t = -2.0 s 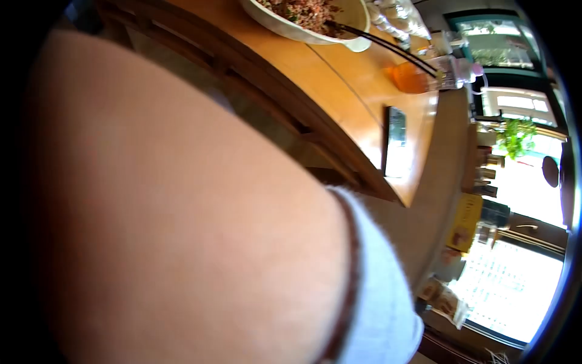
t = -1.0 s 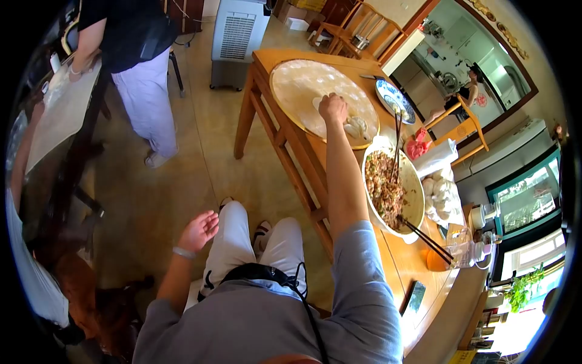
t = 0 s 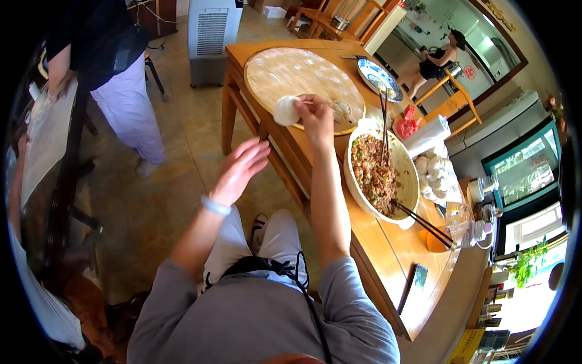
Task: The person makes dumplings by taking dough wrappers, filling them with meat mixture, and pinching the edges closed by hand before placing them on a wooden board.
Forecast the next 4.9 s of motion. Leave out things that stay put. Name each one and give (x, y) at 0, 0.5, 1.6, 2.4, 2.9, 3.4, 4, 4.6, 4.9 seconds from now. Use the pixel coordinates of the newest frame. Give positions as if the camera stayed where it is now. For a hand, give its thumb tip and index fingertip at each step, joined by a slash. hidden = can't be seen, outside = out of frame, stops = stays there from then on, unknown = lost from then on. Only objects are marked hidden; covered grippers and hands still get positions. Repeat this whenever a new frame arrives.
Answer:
round white dumpling wrapper: (286, 110) (318, 173) (346, 147) (351, 147) (376, 165) (379, 171) stops
pair of dark gold-ended chopsticks: (425, 224) (425, 224) (411, 198) (408, 200) (426, 209) (413, 213) (410, 217) (414, 225) (418, 220)
left hand: (251, 148)/(261, 141) (315, 166)/(324, 164) (343, 145)/(352, 140) (346, 144)/(357, 140) (371, 160)/(381, 157) (377, 167)/(385, 162) stops
right hand: (297, 102)/(297, 101) (361, 216)/(360, 210) (415, 194)/(413, 191) (427, 200)/(418, 197) (445, 213)/(439, 207) (428, 222)/(426, 216) (427, 223)/(420, 218) (427, 222)/(426, 218) (436, 227)/(431, 219)

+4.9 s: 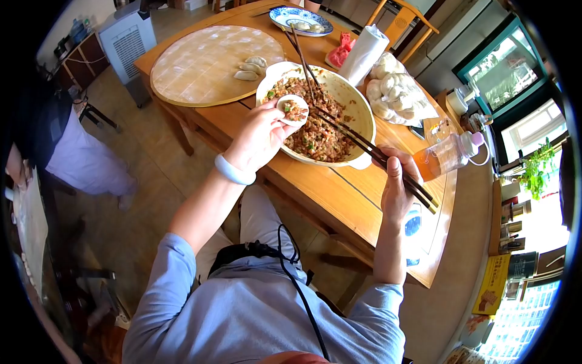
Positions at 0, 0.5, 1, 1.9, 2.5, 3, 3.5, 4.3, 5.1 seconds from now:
round white dumpling wrapper: (292, 110) (299, 115) (299, 115) (306, 122) (306, 122) (306, 123) (306, 123) (307, 124) (299, 121)
pair of dark gold-ended chopsticks: (375, 154) (375, 157) (391, 166) (370, 146) (370, 148) (390, 146) (378, 151) (391, 153) (394, 162)
left hand: (285, 113)/(296, 96) (291, 116)/(301, 100) (292, 115)/(303, 99) (296, 118)/(310, 106) (296, 122)/(309, 106) (295, 122)/(310, 107) (297, 122)/(310, 105) (298, 126)/(308, 106) (288, 123)/(300, 104)
right hand: (392, 157)/(385, 149) (383, 159)/(380, 149) (401, 160)/(394, 153) (402, 148)/(387, 145) (398, 151)/(386, 148) (417, 153)/(407, 147) (407, 151)/(394, 146) (411, 162)/(405, 152) (413, 159)/(404, 154)

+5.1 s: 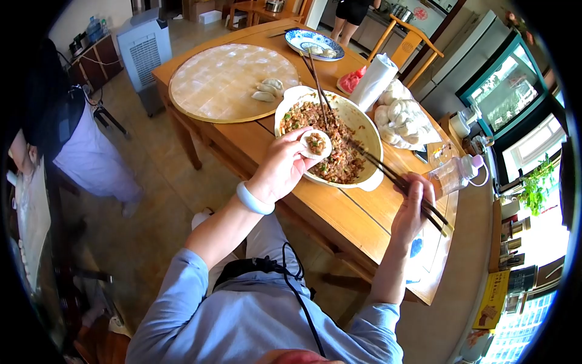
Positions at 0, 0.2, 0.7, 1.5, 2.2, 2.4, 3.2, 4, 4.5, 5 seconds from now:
round white dumpling wrapper: (316, 144) (312, 144) (314, 144) (318, 149) (294, 144) (287, 145) (277, 179) (275, 191) (279, 195) (282, 203)
pair of dark gold-ended chopsticks: (400, 184) (399, 186) (381, 188) (385, 182) (387, 190) stops
left hand: (307, 145)/(318, 129) (303, 145)/(312, 128) (306, 147)/(318, 129) (308, 149)/(319, 134) (280, 137)/(294, 129) (268, 139)/(287, 132) (250, 174)/(276, 166) (270, 181)/(277, 170) (275, 186)/(284, 175) (277, 197)/(276, 170)
right hand: (418, 181)/(409, 177) (410, 179)/(402, 177) (401, 191)/(392, 183) (407, 187)/(402, 176) (379, 191)/(383, 191) (349, 216)/(355, 216) (290, 201)/(286, 192) (287, 203)/(285, 196) (288, 203)/(286, 197) (290, 207)/(291, 199)

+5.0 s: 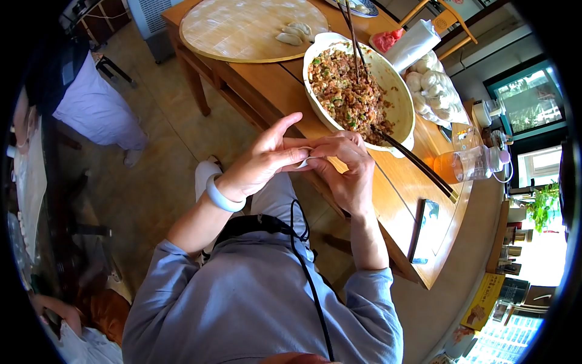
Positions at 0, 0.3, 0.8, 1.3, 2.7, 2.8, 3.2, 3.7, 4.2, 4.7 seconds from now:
round white dumpling wrapper: (306, 157) (305, 159) (307, 151) (304, 154) (298, 166) (298, 166) (298, 165) (297, 161) (329, 143) (365, 133)
left hand: (303, 149)/(301, 118) (302, 151)/(307, 117) (296, 144)/(308, 132) (296, 145)/(307, 131) (299, 161)/(307, 134) (299, 162)/(308, 134) (300, 161)/(310, 134) (297, 157)/(307, 129) (309, 145)/(319, 108) (364, 159)/(358, 95)
right hand: (315, 163)/(318, 154) (312, 163)/(318, 156) (316, 161)/(323, 150) (311, 160)/(315, 154) (311, 168)/(309, 155) (312, 166)/(309, 156) (309, 169)/(304, 155) (308, 164)/(307, 152) (345, 142)/(342, 134) (380, 134)/(378, 125)

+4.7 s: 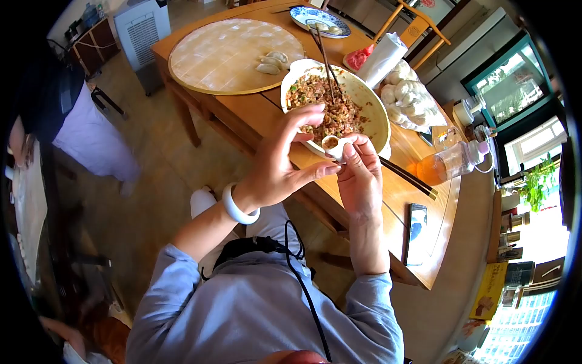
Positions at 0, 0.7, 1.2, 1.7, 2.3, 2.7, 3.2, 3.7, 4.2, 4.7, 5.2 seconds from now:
round white dumpling wrapper: (336, 147) (342, 145) (347, 152) (351, 152) (348, 148) (348, 147) (334, 152) (317, 160) (305, 163) (299, 166) (287, 164)
left hand: (335, 170)/(324, 115) (334, 163)/(333, 139) (301, 147)/(275, 113) (298, 124)/(258, 101) (298, 134)/(257, 102) (291, 166)/(258, 122) (305, 190)/(276, 125) (312, 196)/(290, 127) (307, 199)/(287, 125) (314, 192)/(313, 147) (313, 184)/(299, 124)
right hand: (350, 147)/(347, 139) (356, 144)/(353, 137) (357, 152)/(357, 144) (359, 153)/(360, 147) (361, 153)/(357, 140) (356, 151)/(353, 145) (339, 152)/(336, 148) (329, 161)/(327, 155) (317, 161)/(313, 151) (312, 162)/(305, 152) (301, 156)/(298, 150)

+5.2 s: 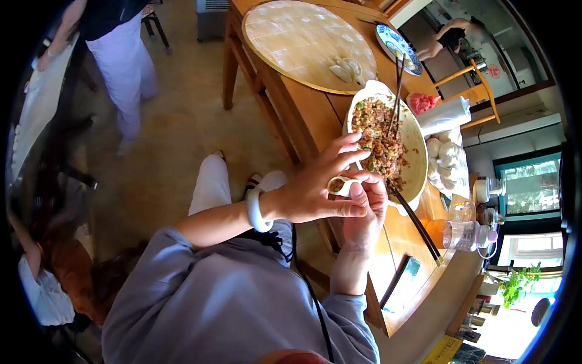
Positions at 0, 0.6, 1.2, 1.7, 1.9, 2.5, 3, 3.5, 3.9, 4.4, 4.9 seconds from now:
round white dumpling wrapper: (342, 186) (334, 172) (332, 175) (335, 173) (334, 173) (343, 173) (348, 161) (363, 167) (365, 177) (365, 176) (365, 200)
left hand: (360, 217)/(368, 152) (359, 186)/(359, 142) (353, 182)/(353, 148) (351, 178)/(350, 145) (350, 178)/(347, 140) (340, 161)/(344, 147) (347, 175)/(356, 141) (346, 160)/(364, 154) (350, 170)/(366, 161) (350, 169)/(366, 161) (358, 191)/(371, 185)
right hand: (359, 185)/(357, 176) (348, 176)/(348, 163) (344, 176)/(341, 164) (342, 176)/(340, 163) (342, 176)/(339, 162) (339, 174)/(339, 163) (356, 164)/(360, 156) (360, 184)/(403, 167) (365, 187)/(381, 180) (364, 191)/(382, 182) (353, 190)/(388, 156)

